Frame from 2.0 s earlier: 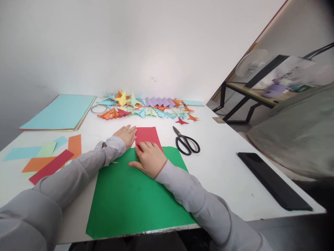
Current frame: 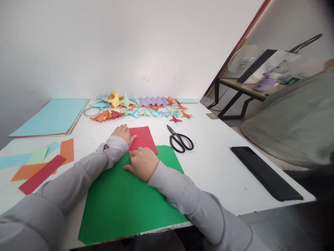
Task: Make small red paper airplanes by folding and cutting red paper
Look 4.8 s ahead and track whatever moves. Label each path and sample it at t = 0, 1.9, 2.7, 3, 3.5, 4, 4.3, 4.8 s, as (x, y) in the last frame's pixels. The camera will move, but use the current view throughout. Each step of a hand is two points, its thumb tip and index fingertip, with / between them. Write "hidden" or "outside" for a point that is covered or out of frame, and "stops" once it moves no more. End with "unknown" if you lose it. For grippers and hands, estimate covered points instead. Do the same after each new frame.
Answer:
red rectangular paper sheet: (142, 139) (134, 120) (138, 132) (140, 138) (144, 149) (143, 137) (144, 146) (135, 139)
left hand: (135, 135)/(127, 127) (129, 118)/(128, 115) (136, 129)/(129, 117) (135, 129)/(139, 120) (140, 134)/(144, 136) (124, 120)/(128, 121) (139, 134)/(143, 133) (129, 127)/(132, 130)
right hand: (123, 168)/(131, 161) (148, 129)/(146, 134) (149, 129)/(148, 135) (149, 132)/(144, 132) (147, 135)/(143, 135) (155, 131)/(151, 133) (146, 136)/(144, 138) (151, 133)/(149, 136)

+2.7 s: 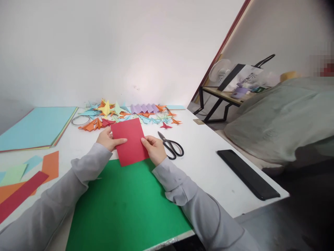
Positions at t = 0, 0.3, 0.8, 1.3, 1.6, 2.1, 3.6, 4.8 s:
red rectangular paper sheet: (130, 142) (132, 148) (136, 159) (135, 146) (135, 156) (127, 149) (134, 153) (126, 151)
left hand: (128, 138)/(120, 126) (127, 139)/(130, 129) (132, 144)/(135, 145) (115, 130)/(119, 131) (131, 144)/(135, 142) (121, 137)/(124, 140) (123, 137)/(125, 138) (121, 141)/(124, 144)
right hand: (140, 138)/(139, 144) (140, 141)/(136, 141) (138, 145)/(134, 145) (146, 140)/(143, 142) (138, 146)/(135, 148) (143, 142)/(141, 145) (140, 143)/(136, 145) (136, 146)/(133, 147)

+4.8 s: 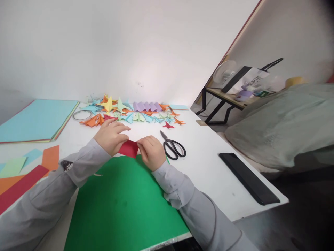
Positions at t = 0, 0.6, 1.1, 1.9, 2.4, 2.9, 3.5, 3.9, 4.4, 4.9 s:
red rectangular paper sheet: (129, 149) (131, 134) (126, 132) (132, 139) (135, 150) (133, 149) (132, 131) (135, 141) (133, 137) (140, 130)
left hand: (124, 138)/(127, 141) (109, 120)/(111, 121) (130, 133)/(128, 130) (131, 138)/(127, 132) (133, 143)/(138, 146) (128, 141)/(133, 143) (120, 133)/(125, 135) (131, 143)/(137, 142) (121, 133)/(125, 135) (127, 128)/(124, 127)
right hand: (139, 143)/(136, 145) (149, 136)/(146, 137) (144, 135)/(145, 139) (144, 136)/(144, 142) (139, 143)/(135, 142) (139, 143)/(138, 145) (146, 139)/(144, 132) (139, 143)/(134, 143) (143, 141)/(140, 141) (152, 132)/(151, 133)

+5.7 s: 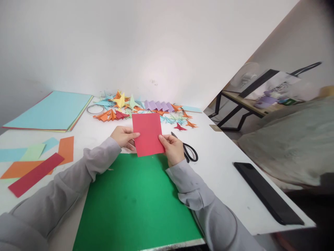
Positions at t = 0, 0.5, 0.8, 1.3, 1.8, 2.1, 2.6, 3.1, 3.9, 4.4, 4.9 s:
red rectangular paper sheet: (148, 134) (149, 133) (141, 138) (149, 134) (148, 142) (148, 143) (148, 142) (148, 140) (150, 129) stops
left hand: (143, 135)/(139, 138) (146, 134)/(140, 139) (146, 131)/(139, 138) (139, 124)/(129, 126) (142, 134)/(139, 133) (144, 137)/(141, 136) (146, 144)/(143, 140) (146, 148)/(143, 142) (149, 145)/(142, 139) stops
right hand: (159, 135)/(159, 138) (161, 133)/(160, 140) (156, 137)/(157, 132) (161, 134)/(159, 132) (160, 134)/(159, 133) (161, 134)/(159, 133) (161, 134)/(160, 133) (160, 134)/(159, 132) (150, 144)/(154, 137) (149, 145)/(153, 134) (149, 144)/(154, 137)

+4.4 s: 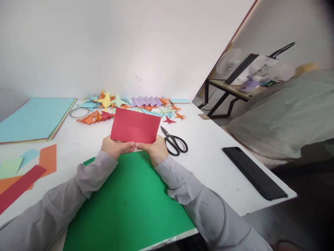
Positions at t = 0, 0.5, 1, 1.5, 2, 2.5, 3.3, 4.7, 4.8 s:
red rectangular paper sheet: (135, 126) (136, 126) (140, 125) (141, 126) (137, 125) (132, 123) (132, 123) (127, 131) (127, 131)
left hand: (138, 142)/(131, 138) (136, 142)/(129, 139) (126, 135)/(120, 128) (121, 133)/(121, 128) (138, 140)/(135, 144) (132, 137)/(130, 141) (116, 128)/(115, 131) (115, 124)/(117, 129) (114, 124)/(117, 129)
right hand: (135, 144)/(139, 133) (136, 143)/(141, 135) (139, 141)/(144, 134) (140, 141)/(145, 133) (137, 142)/(141, 134) (138, 141)/(143, 134) (144, 139)/(147, 134) (139, 140)/(140, 138) (140, 140)/(140, 138)

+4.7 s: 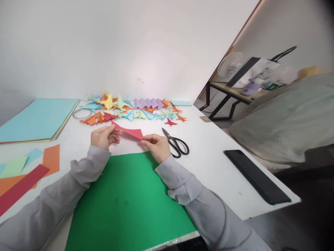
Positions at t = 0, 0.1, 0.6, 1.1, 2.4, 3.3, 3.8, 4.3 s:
red rectangular paper sheet: (129, 132) (129, 132) (129, 133) (128, 133) (135, 138) (135, 137) stops
left hand: (117, 126)/(119, 130) (117, 125)/(118, 131) (115, 127)/(117, 132) (114, 126)/(115, 132) (134, 144)/(136, 144) (129, 142)/(133, 144) stops
right hand: (141, 141)/(142, 139) (141, 141)/(142, 139) (144, 140)/(143, 139) (146, 140)/(145, 138) (137, 145)/(134, 146) (142, 143)/(138, 144) (147, 140)/(144, 142) (144, 142)/(141, 139)

